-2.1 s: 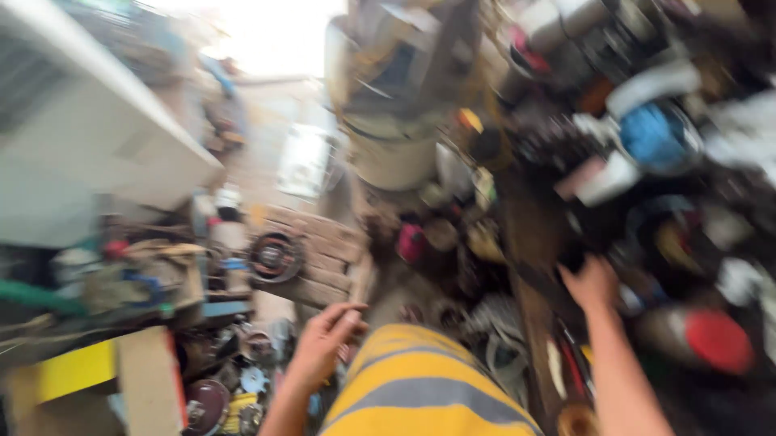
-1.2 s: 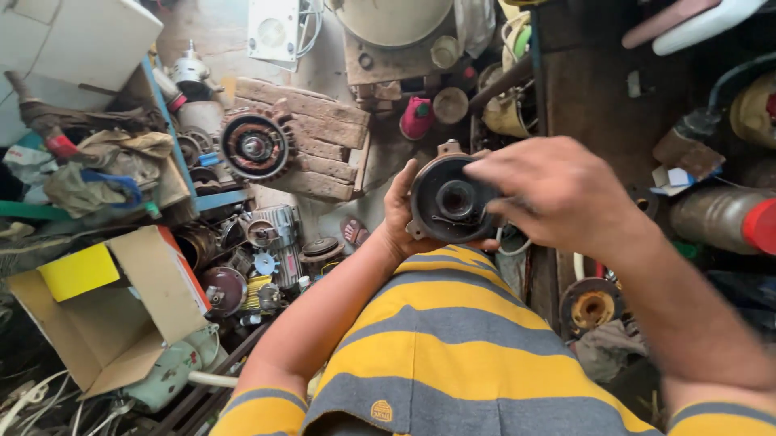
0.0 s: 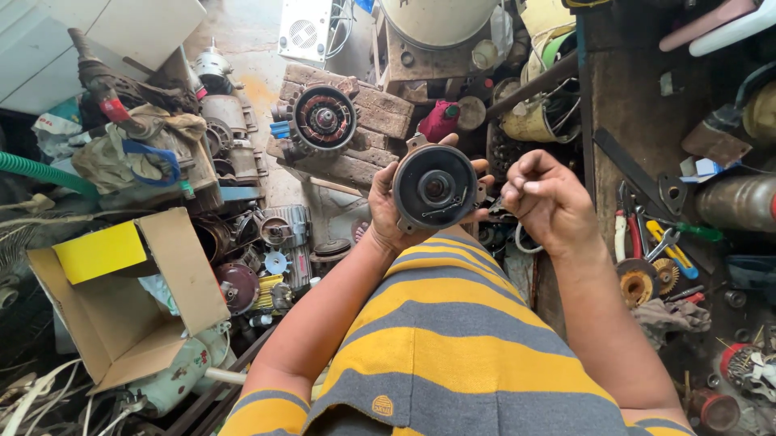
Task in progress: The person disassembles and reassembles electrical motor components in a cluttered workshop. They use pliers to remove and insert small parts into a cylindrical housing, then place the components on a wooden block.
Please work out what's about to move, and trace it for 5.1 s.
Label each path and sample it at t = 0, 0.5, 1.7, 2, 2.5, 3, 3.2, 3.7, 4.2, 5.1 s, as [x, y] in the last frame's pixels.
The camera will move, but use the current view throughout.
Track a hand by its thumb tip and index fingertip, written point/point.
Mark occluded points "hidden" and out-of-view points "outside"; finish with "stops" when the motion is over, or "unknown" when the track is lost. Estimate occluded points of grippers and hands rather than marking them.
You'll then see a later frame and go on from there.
round metal motor end cover: [434, 187] [446, 187] [449, 200] [453, 187] [460, 151] [488, 129] [500, 124] [500, 127] [509, 108] [464, 126]
left hand: [395, 160]/[456, 135] [410, 163]/[463, 138] [416, 173]/[468, 153] [416, 162]/[475, 140] [422, 131]/[464, 102] [455, 111]/[488, 79] [469, 101]/[501, 76] [471, 102]/[501, 80] [466, 82]/[511, 56] [433, 106]/[465, 98]
right hand: [531, 180]/[524, 166] [465, 203]/[466, 189] [480, 221]/[485, 213] [564, 199]/[570, 193] [625, 114]/[632, 106] [651, 115]/[647, 109] [652, 121]/[650, 112] [644, 108]/[639, 91] [608, 99]/[608, 90] [549, 126]/[558, 88]

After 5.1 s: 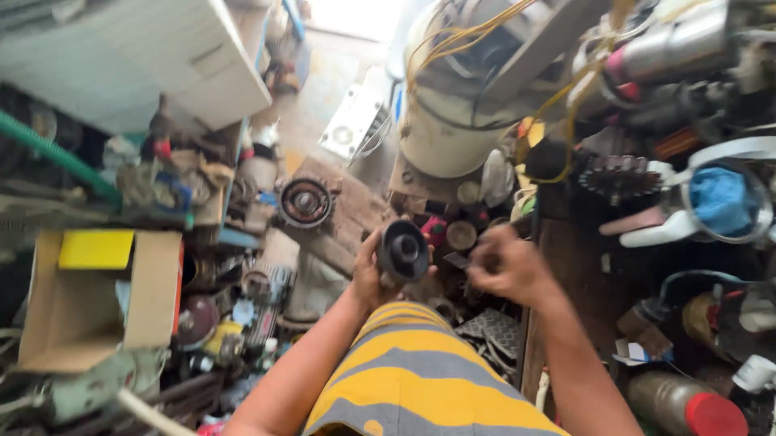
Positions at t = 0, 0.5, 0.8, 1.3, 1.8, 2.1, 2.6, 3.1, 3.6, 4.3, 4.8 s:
round metal motor end cover: [404, 251] [371, 253] [373, 253] [326, 242] [318, 223] [322, 213] [319, 188] [283, 171] [326, 208] [286, 193] [278, 187]
left hand: [379, 227]/[411, 228] [323, 231]/[385, 225] [328, 233]/[386, 218] [297, 219]/[363, 224] [287, 190]/[333, 210] [292, 188]/[329, 199] [306, 189]/[302, 173] [257, 176]/[308, 111] [289, 189]/[353, 199] [294, 218]/[273, 159] [296, 221]/[260, 153]
right hand: [474, 273]/[488, 244] [566, 296]/[585, 298] [446, 259]/[451, 248] [356, 218]/[359, 212] [325, 207]/[329, 196] [303, 223]/[308, 216] [326, 225]/[342, 213] [355, 221]/[350, 201] [339, 242]/[338, 244] [306, 233]/[310, 226] [307, 231]/[308, 220]

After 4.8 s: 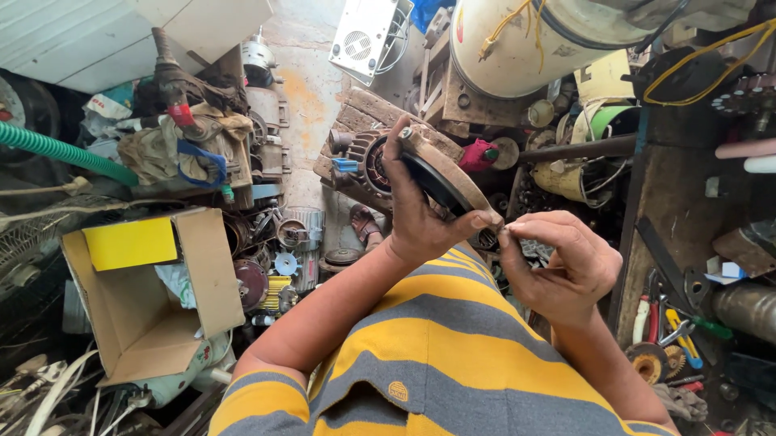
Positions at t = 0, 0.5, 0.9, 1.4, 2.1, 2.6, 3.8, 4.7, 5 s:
round metal motor end cover: [446, 176] [472, 210] [471, 222] [487, 217] [507, 254] [512, 256] [536, 214] [568, 264] [561, 262]
pliers with red and cream handles: [647, 311] [647, 311] [647, 311] [647, 311] [647, 311] [676, 316] [665, 270] [627, 318] [611, 324]
left hand: [487, 220]/[401, 126] [499, 249]/[473, 161] [479, 269]/[489, 181] [475, 188]/[527, 207] [465, 223]/[551, 230] [473, 226]/[554, 239] [439, 164]/[587, 188] [556, 310]/[588, 212] [553, 307]/[583, 211]
right hand: [503, 232]/[520, 224] [501, 196]/[529, 177] [533, 223]/[560, 205] [587, 317]/[599, 316] [615, 304]/[631, 305] [640, 309]/[656, 318] [589, 244]/[619, 220] [567, 337]/[570, 329] [546, 338]/[572, 325]

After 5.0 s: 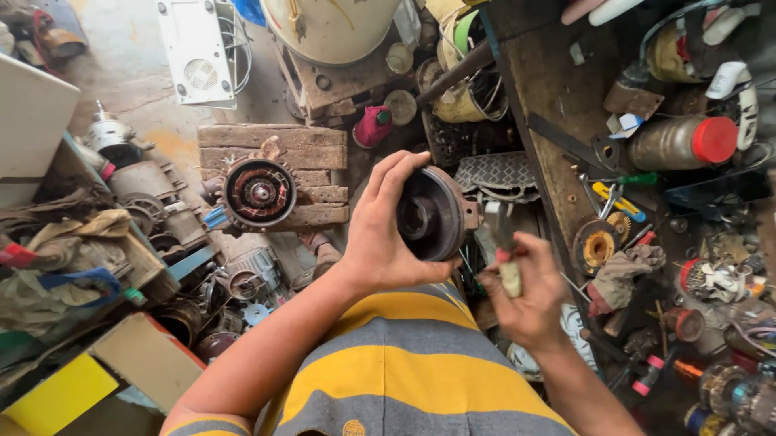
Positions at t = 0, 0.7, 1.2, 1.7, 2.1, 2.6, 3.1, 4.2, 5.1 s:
round metal motor end cover: [430, 214] [397, 216] [393, 228] [387, 234] [383, 237] [375, 219] [384, 215] [374, 216] [383, 230]
pliers with red and cream handles: [506, 248] [513, 276] [450, 250] [448, 254] [458, 261] [489, 233] [490, 220] [459, 256] [446, 286]
left hand: [449, 259]/[422, 155] [416, 268]/[397, 158] [408, 285]/[395, 173] [401, 291]/[394, 181] [394, 295]/[393, 184] [391, 277]/[375, 162] [423, 250]/[350, 158] [413, 252]/[359, 167] [429, 264]/[367, 187]
right hand: [478, 278]/[496, 253] [502, 261]/[524, 244] [493, 265]/[482, 233] [506, 262]/[478, 236] [481, 256]/[511, 247] [500, 256]/[519, 228] [457, 255]/[468, 235] [468, 276]/[474, 246] [457, 302]/[462, 279]

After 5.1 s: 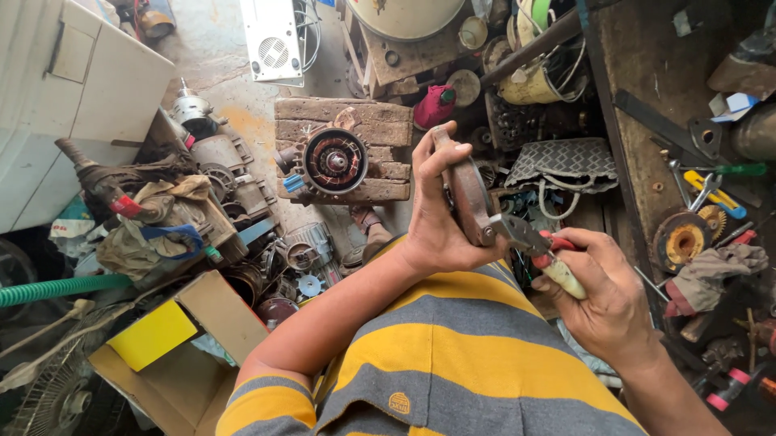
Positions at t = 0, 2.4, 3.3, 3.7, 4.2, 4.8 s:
round metal motor end cover: [468, 196] [399, 307] [354, 211] [331, 223] [326, 214] [388, 192]
pliers with red and cream handles: [541, 252] hidden [656, 120] stops
crumpled grey-brown rag: [715, 276] [715, 276] [715, 276] [715, 276] [715, 276] [731, 286]
small dark metal part: hidden hidden [668, 148] [577, 168] [578, 217] hidden
left hand: [510, 235]/[460, 149] [437, 291]/[390, 294] [388, 212]/[304, 198] [357, 239]/[290, 190] [343, 227]/[298, 174] [408, 202]/[384, 155]

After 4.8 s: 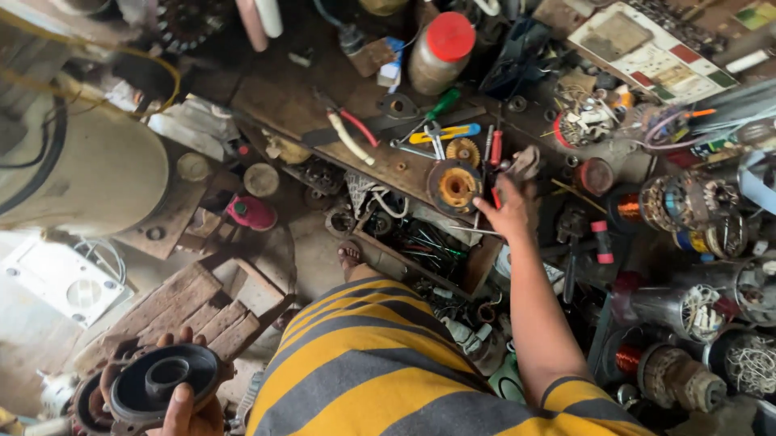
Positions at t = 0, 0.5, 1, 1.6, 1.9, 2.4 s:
round metal motor end cover: [166, 383] [235, 294] [291, 178] [315, 77] [319, 75] [316, 94]
red-handled screwdriver: [496, 143] [496, 143] [515, 151] [394, 102] [348, 68] [297, 52]
crumpled grey-brown rag: [523, 172] [574, 199] [574, 199] hidden hidden hidden
left hand: [181, 382]/[149, 348] [266, 295]/[226, 272] [320, 195]/[275, 147] [315, 103]/[322, 63] [340, 86]/[316, 54] [337, 99]/[319, 90]
right hand: [482, 199]/[500, 177] [516, 156]/[534, 145] [508, 151]/[522, 143] [431, 90]/[432, 72] [383, 53]/[392, 29] [347, 31]/[340, 33]

